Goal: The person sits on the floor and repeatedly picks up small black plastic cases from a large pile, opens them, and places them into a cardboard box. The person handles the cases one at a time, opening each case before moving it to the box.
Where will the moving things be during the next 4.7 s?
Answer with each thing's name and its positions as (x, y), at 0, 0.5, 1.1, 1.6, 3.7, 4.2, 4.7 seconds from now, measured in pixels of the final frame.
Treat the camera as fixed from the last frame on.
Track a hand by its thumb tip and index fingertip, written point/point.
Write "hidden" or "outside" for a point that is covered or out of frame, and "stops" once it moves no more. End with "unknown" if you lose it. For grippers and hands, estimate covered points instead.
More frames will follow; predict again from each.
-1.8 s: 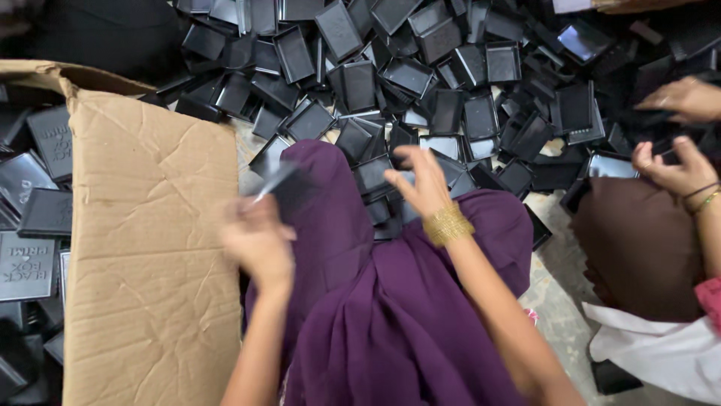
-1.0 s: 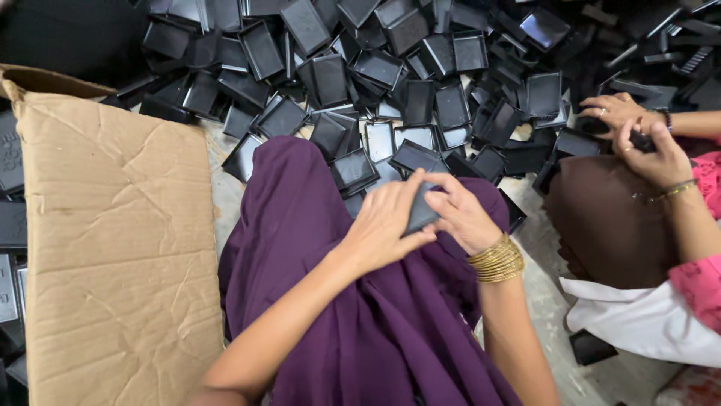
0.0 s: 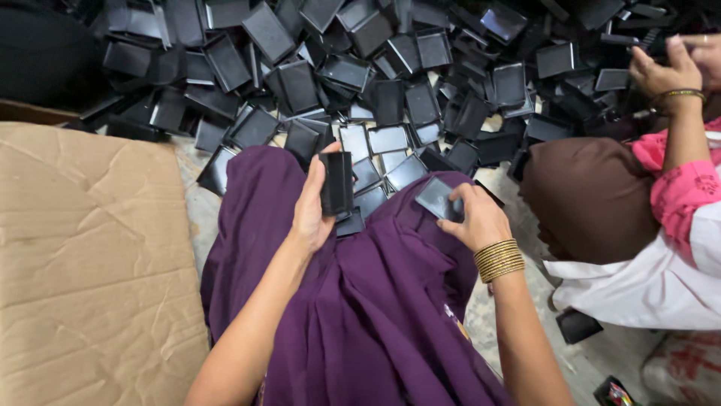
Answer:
black plastic case half with comb edge: (336, 183) (348, 186) (353, 180) (350, 192) hidden hidden hidden
black plastic case lid: (439, 200) (361, 180) (361, 180) (359, 199) hidden hidden hidden
left hand: (319, 162)/(338, 144) (339, 167)/(352, 146) (347, 173)/(354, 149) (348, 169)/(329, 189) outside outside (352, 169)/(363, 121)
right hand: (437, 218)/(454, 189) (359, 205)/(376, 160) (353, 214)/(371, 159) (368, 217)/(370, 201) (437, 196)/(441, 185) (437, 194)/(439, 182) (438, 188)/(440, 180)

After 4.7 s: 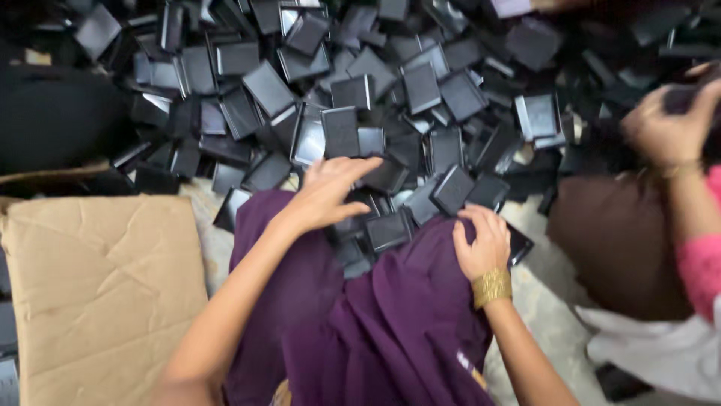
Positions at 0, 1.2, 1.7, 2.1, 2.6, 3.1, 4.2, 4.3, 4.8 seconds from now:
black plastic case half with comb edge: hidden (377, 206) (330, 236) (335, 236) (345, 226) (352, 235) (348, 241) (343, 256) (340, 245)
black plastic case lid: hidden hidden hidden (529, 178) (484, 237) (366, 229) (350, 247) (343, 262) (341, 252)
left hand: (363, 210)/(374, 161) (348, 237)/(319, 202) (295, 219)/(329, 197) (309, 214)/(341, 198) (317, 207)/(346, 190) (334, 217)/(354, 192) (335, 227)/(341, 223) (330, 222)/(321, 234) (336, 234)/(333, 232)
right hand: (457, 225)/(460, 216) (390, 212)/(395, 200) (519, 237)/(515, 221) (486, 179)/(510, 154) (466, 265)/(496, 230) (364, 252)/(380, 199) (356, 260)/(362, 233) (348, 268)/(353, 238) (350, 271)/(361, 244)

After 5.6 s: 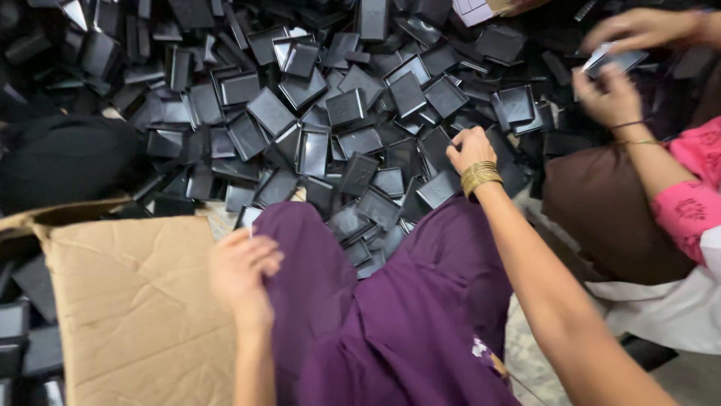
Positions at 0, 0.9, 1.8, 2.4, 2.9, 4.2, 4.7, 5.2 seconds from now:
black plastic case half with comb edge: (416, 154) (329, 205) (365, 210) (384, 214) (374, 221) hidden hidden hidden
black plastic case lid: hidden (434, 206) (377, 207) (389, 218) (382, 230) hidden hidden hidden
black plastic case lid: hidden hidden hidden hidden hidden (483, 227) (477, 229) (469, 217)
black plastic case half with comb edge: hidden hidden hidden hidden hidden (374, 140) (364, 143) (375, 159)
left hand: (241, 254)/(246, 239) (305, 190)/(341, 180) (345, 197)/(357, 168) (365, 195)/(368, 203) (366, 209)/(370, 222) (390, 171)/(391, 157) (383, 182)/(389, 160) (386, 176)/(388, 156)
right hand: (449, 149)/(457, 141) (443, 245)/(451, 216) (374, 241)/(382, 195) (390, 245)/(403, 201) (390, 251)/(386, 231) (495, 251)/(489, 218) (488, 250)/(485, 219) (460, 240)/(479, 204)

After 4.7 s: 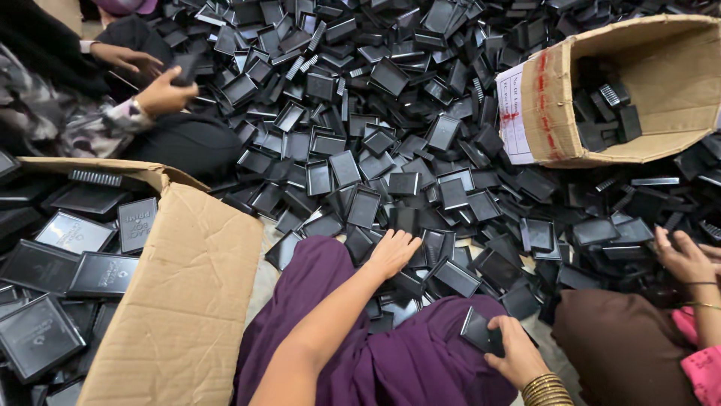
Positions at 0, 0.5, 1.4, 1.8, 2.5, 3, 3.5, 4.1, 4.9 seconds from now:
black plastic case lid: (481, 332) (481, 310) (441, 278) (438, 286) (445, 311) (462, 357) (322, 286) hidden hidden
black plastic case half with comb edge: (403, 220) (410, 234) (429, 272) (430, 278) (438, 309) (459, 359) (315, 288) hidden hidden
left hand: (408, 258)/(419, 241) (414, 253)/(421, 237) (424, 267)/(432, 245) (428, 267)/(434, 257) (436, 278)/(439, 279) (426, 297)/(423, 278) (248, 274)/(246, 279) (278, 274)/(253, 260) (250, 242)/(187, 198)
right hand: (487, 358)/(491, 324) (467, 329)/(492, 302) (430, 293)/(452, 264) (425, 303)/(458, 269) (445, 319)/(447, 301) (450, 390)/(463, 358) (449, 286)/(459, 266) (473, 268)/(480, 262) (464, 270)/(467, 271)

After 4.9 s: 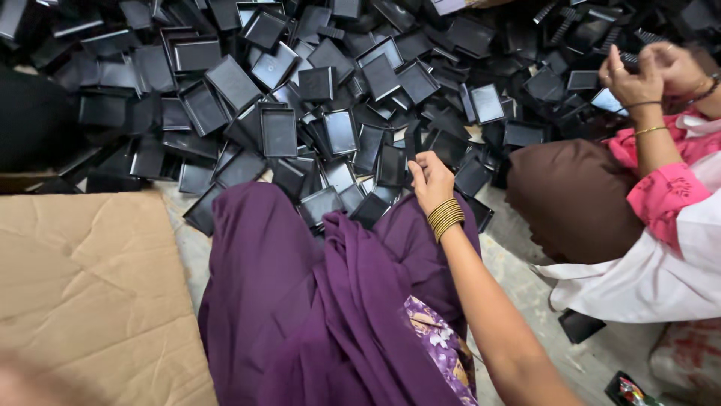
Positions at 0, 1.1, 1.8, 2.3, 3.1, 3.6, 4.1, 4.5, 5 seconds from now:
black plastic case half with comb edge: (412, 144) (320, 213) (352, 220) (327, 218) (340, 214) (350, 225) (351, 228) (352, 226) hidden
black plastic case lid: hidden (413, 181) (392, 263) (411, 246) (423, 246) (361, 218) (359, 231) (360, 232) hidden
left hand: (102, 274)/outside (288, 200)/(313, 178) (331, 202)/(346, 181) (302, 198)/(327, 180) (316, 198)/(333, 178) (331, 204)/(348, 183) (354, 212)/(342, 217) (353, 223)/(339, 225) (54, 339)/(86, 281)
right hand: (412, 162)/(416, 163) (433, 188)/(437, 162) (402, 258)/(401, 228) (424, 235)/(421, 206) (429, 262)/(431, 228) (360, 244)/(369, 195) (363, 253)/(362, 207) (365, 248)/(366, 228) (349, 134)/(362, 117)

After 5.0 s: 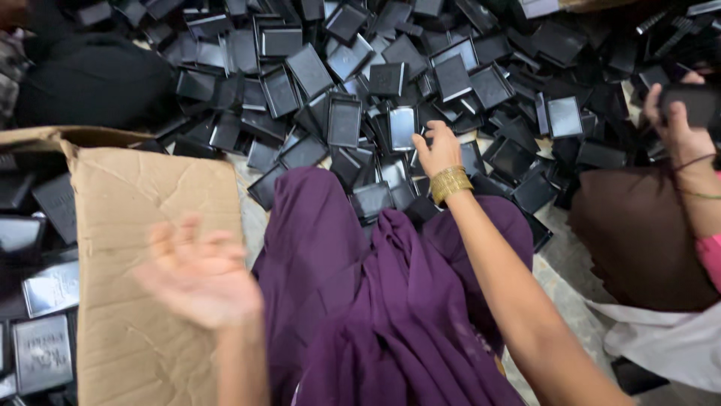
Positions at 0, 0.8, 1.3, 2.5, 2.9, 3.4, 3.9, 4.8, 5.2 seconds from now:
black plastic case lid: hidden (492, 229) (436, 198) (419, 211) (395, 225) hidden hidden hidden hidden
black plastic case half with comb edge: hidden (388, 125) (403, 180) (415, 204) (392, 217) hidden hidden hidden hidden
black plastic case lid: hidden hidden hidden hidden hidden hidden (538, 74) (452, 228) (423, 192)
black plastic case half with comb edge: hidden hidden hidden hidden hidden hidden (367, 161) (338, 191) (394, 200)
left hand: (136, 274)/(166, 230) (395, 155)/(397, 146) (372, 177)/(387, 160) (402, 183)/(390, 199) (385, 209)/(376, 202) (143, 258)/(165, 233) (370, 167)/(369, 158) (329, 168)/(356, 157) (380, 180)/(391, 154)
right hand: (409, 132)/(426, 116) (491, 256)/(502, 238) (424, 227)/(445, 182) (416, 230)/(436, 187) (407, 238)/(410, 213) (493, 119)/(504, 90) (537, 80)/(547, 63) (450, 257)/(469, 225) (419, 224)/(439, 176)

